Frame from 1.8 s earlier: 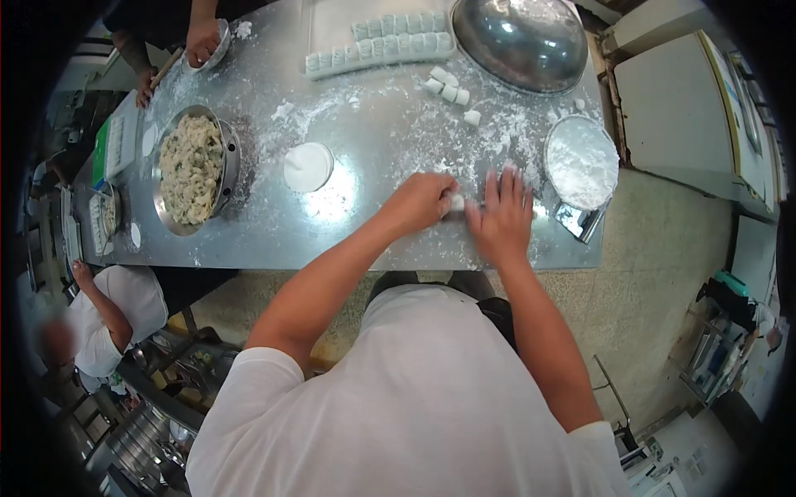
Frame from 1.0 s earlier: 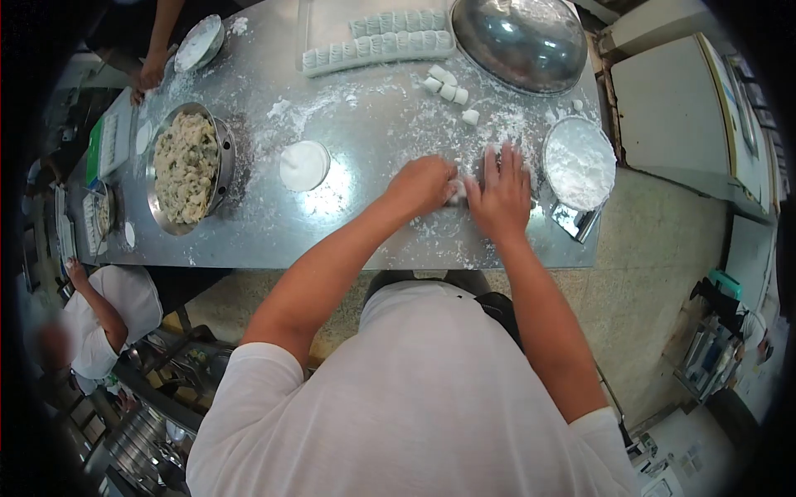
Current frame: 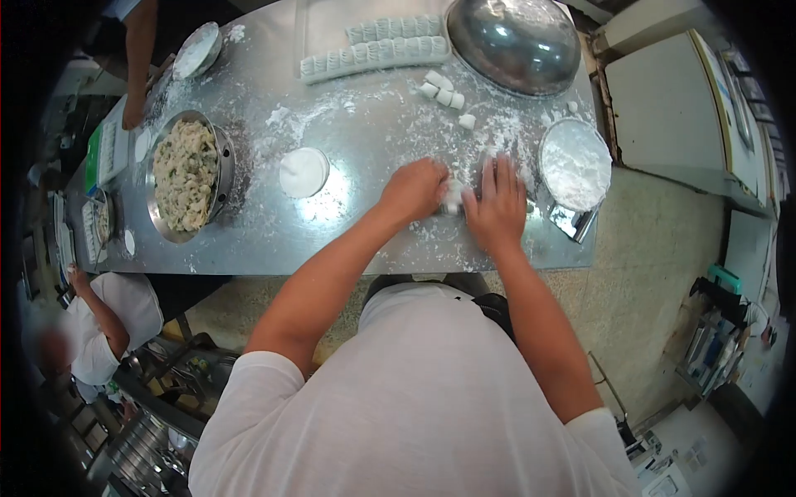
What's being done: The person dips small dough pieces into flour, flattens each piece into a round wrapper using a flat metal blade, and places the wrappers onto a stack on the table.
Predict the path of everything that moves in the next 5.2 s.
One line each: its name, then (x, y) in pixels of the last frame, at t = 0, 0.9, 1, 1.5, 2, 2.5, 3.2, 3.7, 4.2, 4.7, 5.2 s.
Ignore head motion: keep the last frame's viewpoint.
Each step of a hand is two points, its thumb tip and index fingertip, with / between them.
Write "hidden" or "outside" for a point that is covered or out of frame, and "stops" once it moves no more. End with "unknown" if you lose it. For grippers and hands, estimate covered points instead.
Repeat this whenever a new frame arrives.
dark rolling pin: (468, 207) (472, 189) (471, 217) (468, 231) (471, 242) (469, 238) (468, 208) stops
white dough piece: (453, 196) (457, 184) (454, 195) (456, 144) (452, 201) stops
left hand: (443, 182)/(440, 174) (446, 176)/(445, 167) (442, 178)/(440, 169) (436, 127)/(441, 125) (443, 200)/(446, 189) (443, 191)/(440, 181) stops
right hand: (464, 191)/(489, 158) (464, 153)/(490, 122) (465, 201)/(484, 171) (469, 223)/(482, 195) (470, 241)/(482, 209) (467, 230)/(487, 196) (464, 182)/(481, 149) (468, 182)/(488, 147) (465, 178)/(487, 142) (464, 178)/(482, 144) (461, 182)/(478, 148)

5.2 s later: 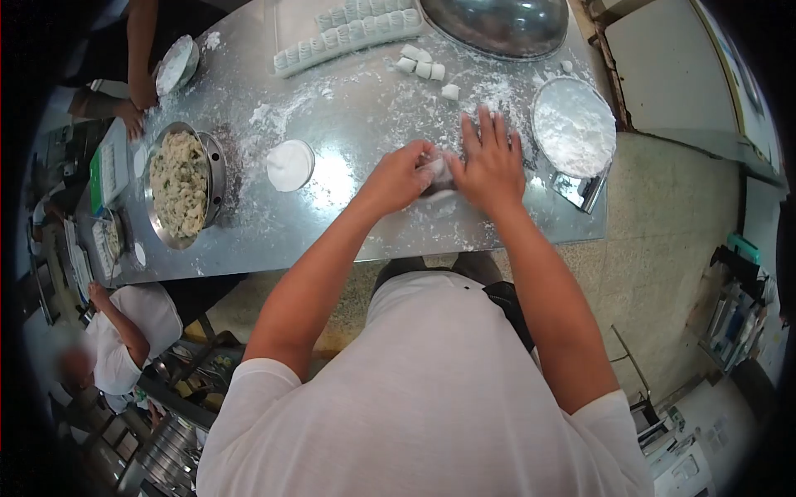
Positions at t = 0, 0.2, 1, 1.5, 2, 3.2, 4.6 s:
dark rolling pin: (460, 184) (462, 204) (456, 183) (468, 209) (469, 212) (471, 215) (469, 208)
white dough piece: (438, 176) (441, 185) (431, 182) (322, 168) (301, 157) (288, 165) (288, 165)
left hand: (431, 171)/(432, 158) (433, 168)/(434, 160) (427, 168)/(427, 153) (301, 163)/(300, 152) (297, 134)/(284, 118) (553, 130)/(556, 129) (438, 132)/(437, 93)
right hand: (451, 157)/(466, 118) (458, 188)/(471, 151) (446, 150)/(459, 113) (463, 203)/(468, 173) (461, 206)/(469, 174) (465, 211)/(478, 180) (463, 210)/(471, 182)

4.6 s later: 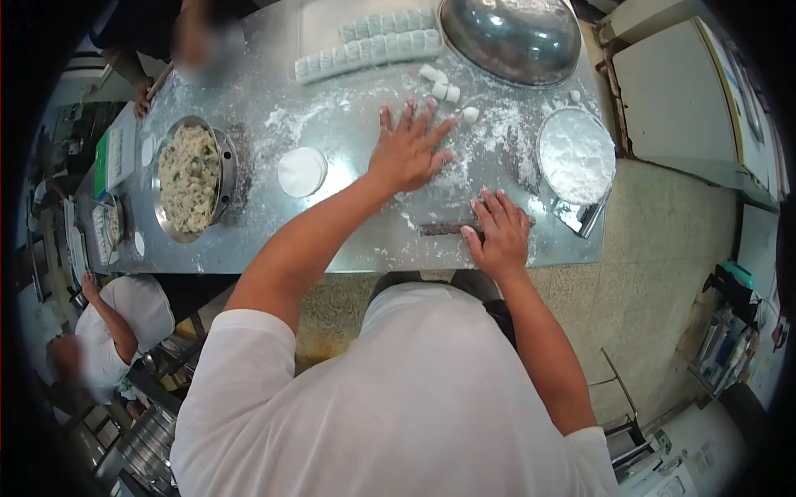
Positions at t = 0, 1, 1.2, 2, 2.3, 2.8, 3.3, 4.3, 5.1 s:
dark rolling pin: (473, 227) (473, 229) (472, 220) (470, 194) (465, 195) (465, 191) (463, 199) (461, 206) (462, 227)
white dough piece: hidden (425, 183) (453, 206) (457, 182) (453, 186) (451, 182) (447, 189) (444, 192) (443, 200)
left hand: (449, 153)/(451, 115) (426, 179)/(422, 171) (453, 197)/(448, 186) (449, 172)/(445, 166) (444, 191)/(441, 186) (442, 181)/(442, 172) (435, 188)/(436, 179) (439, 191)/(438, 178) (433, 179)/(433, 169)
right hand: (467, 229)/(476, 203) (470, 228)/(480, 201) (467, 210)/(485, 176) (467, 166)/(493, 134) (464, 165)/(490, 132) (460, 164)/(485, 129) (460, 172)/(481, 136) (459, 175)/(478, 141) (461, 220)/(476, 186)

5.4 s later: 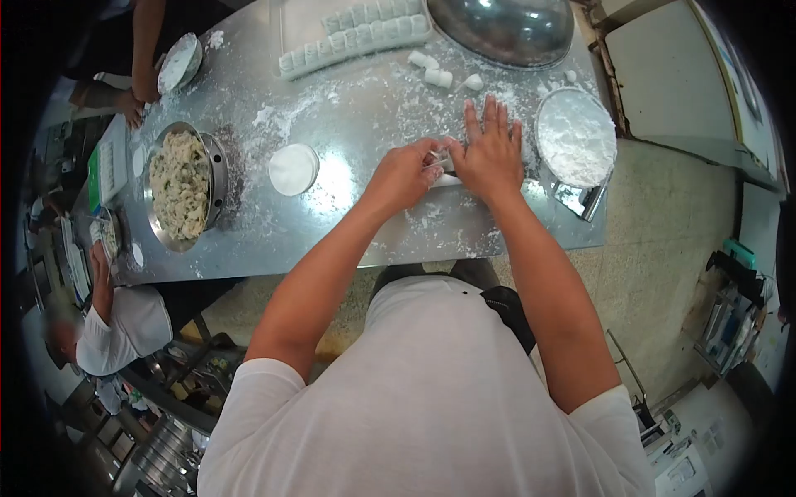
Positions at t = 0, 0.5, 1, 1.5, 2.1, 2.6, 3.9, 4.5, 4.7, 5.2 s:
dark rolling pin: (463, 173) (462, 171) (460, 162) (459, 165) (455, 191) (454, 193) (464, 213) (472, 207) stops
white dough piece: (444, 170) (443, 171) (445, 167) (437, 171) (435, 177) (434, 176) (289, 170) stops
white dough piece: (417, 58) (417, 58) (417, 58) (417, 58) (417, 58) (417, 58) (408, 63) (562, 151) (576, 148) (568, 151)
left hand: (435, 166)/(436, 149) (438, 164)/(438, 146) (437, 159)/(435, 143) (428, 163)/(428, 149) (428, 166)/(426, 151) (417, 165)/(418, 155) (409, 61)/(407, 50) (561, 147)/(565, 141) (572, 148)/(576, 143) (556, 145)/(563, 141)
right hand: (453, 137)/(472, 99) (453, 144)/(471, 106) (449, 128)/(470, 91) (449, 136)/(465, 99) (448, 163)/(461, 124) (447, 167)/(458, 129) (458, 212)/(470, 179) (467, 207)/(481, 181) (468, 208)/(481, 183) (464, 206)/(473, 182)

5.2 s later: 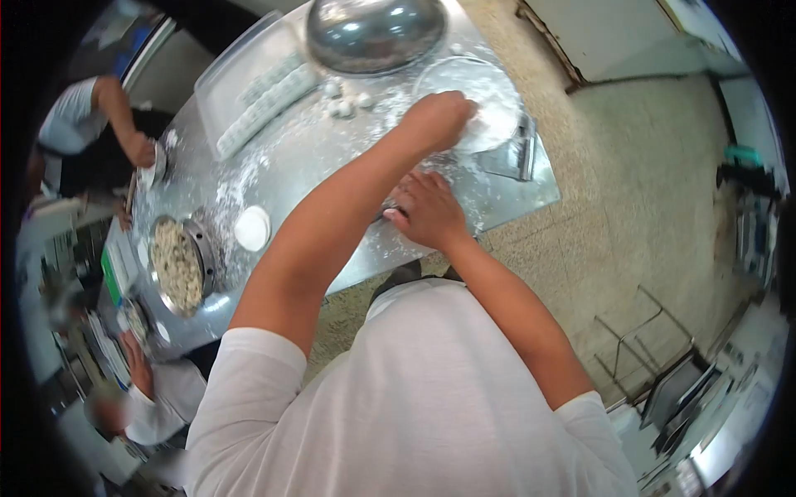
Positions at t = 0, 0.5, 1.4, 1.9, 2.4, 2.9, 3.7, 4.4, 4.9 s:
dark rolling pin: (404, 209) (393, 208) (393, 204) (395, 210) (386, 191) (383, 191) (382, 185) (387, 198) (387, 202)
white dough piece: (473, 121) (342, 187) (335, 190) (361, 177) (369, 188) (366, 187) stops
left hand: (457, 121)/(466, 113) (345, 189)/(340, 173) (328, 185)/(326, 172) (358, 176)/(356, 168) (359, 183)/(355, 178) (358, 179)/(351, 173) (355, 191)/(351, 184) (351, 183)/(347, 176) (346, 183)/(344, 176)
right hand: (389, 213)/(393, 188) (401, 208)/(395, 189) (401, 207)/(396, 185) (403, 214)/(400, 190) (375, 176)/(377, 138) (369, 174)/(374, 133) (359, 155)/(370, 115) (376, 183)/(382, 144) (376, 190)/(381, 151)

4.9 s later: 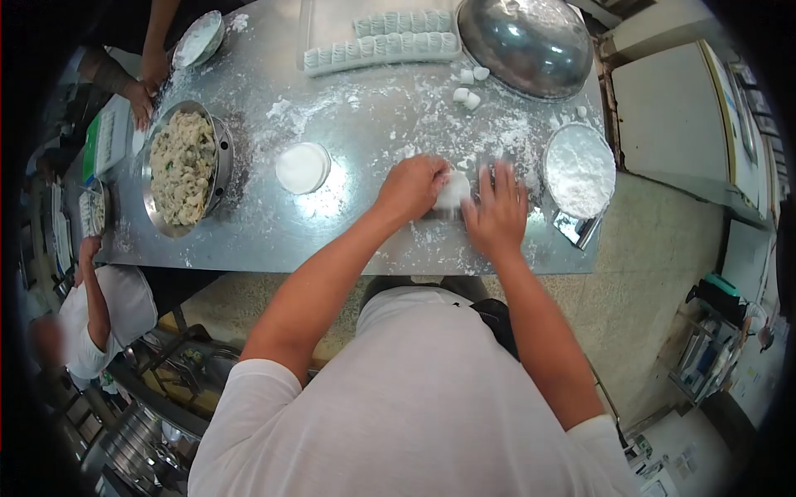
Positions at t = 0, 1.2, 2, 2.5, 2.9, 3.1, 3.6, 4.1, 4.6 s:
dark rolling pin: (468, 212) (466, 230) (466, 229) (466, 239) (468, 210) (469, 241) (470, 235) stops
white dough piece: (451, 190) (446, 206) (446, 204) (444, 205) (448, 195) (435, 210) (403, 208) (298, 170) (308, 170)
left hand: (442, 176)/(441, 167) (430, 198)/(431, 184) (437, 184)/(436, 177) (429, 186)/(431, 179) (436, 178)/(440, 165) (419, 197)/(423, 190) (400, 199)/(400, 184) (289, 161)/(286, 151) (468, 102)/(469, 87)
right hand: (463, 195)/(485, 163) (461, 206)/(479, 171) (462, 215)/(480, 181) (464, 228)/(481, 193) (461, 184)/(478, 148) (466, 233)/(477, 196) unknown

